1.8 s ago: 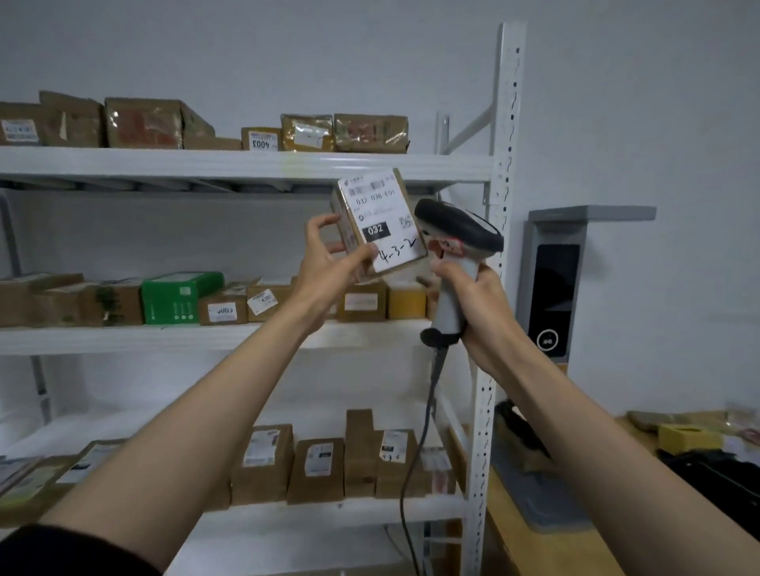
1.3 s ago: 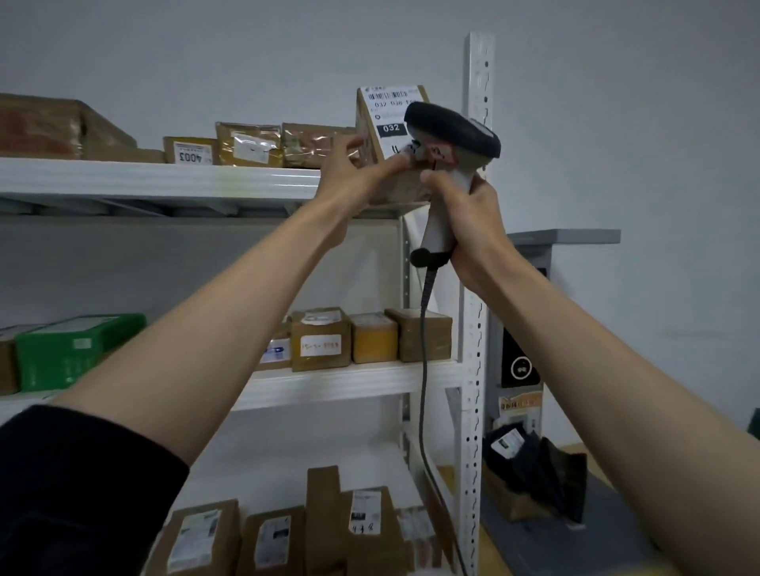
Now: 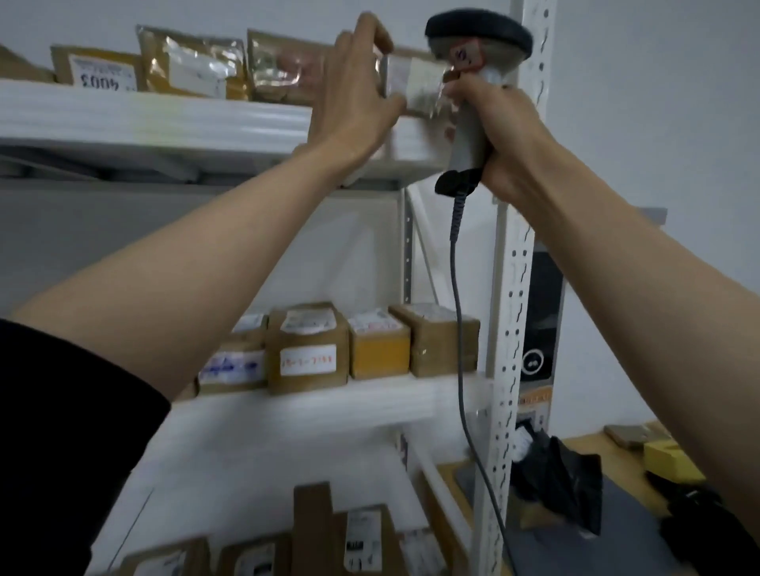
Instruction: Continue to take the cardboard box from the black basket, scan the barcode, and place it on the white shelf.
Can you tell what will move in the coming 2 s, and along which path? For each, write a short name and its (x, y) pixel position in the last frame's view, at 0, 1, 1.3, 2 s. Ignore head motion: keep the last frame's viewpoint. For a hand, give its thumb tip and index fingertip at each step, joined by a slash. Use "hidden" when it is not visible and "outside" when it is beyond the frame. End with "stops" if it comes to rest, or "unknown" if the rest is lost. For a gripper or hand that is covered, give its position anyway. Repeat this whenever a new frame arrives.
gray and black corded barcode scanner: (473, 81) outside outside outside
left hand: (390, 99)/(385, 54) outside outside outside
right hand: (446, 101)/(444, 96) outside outside outside

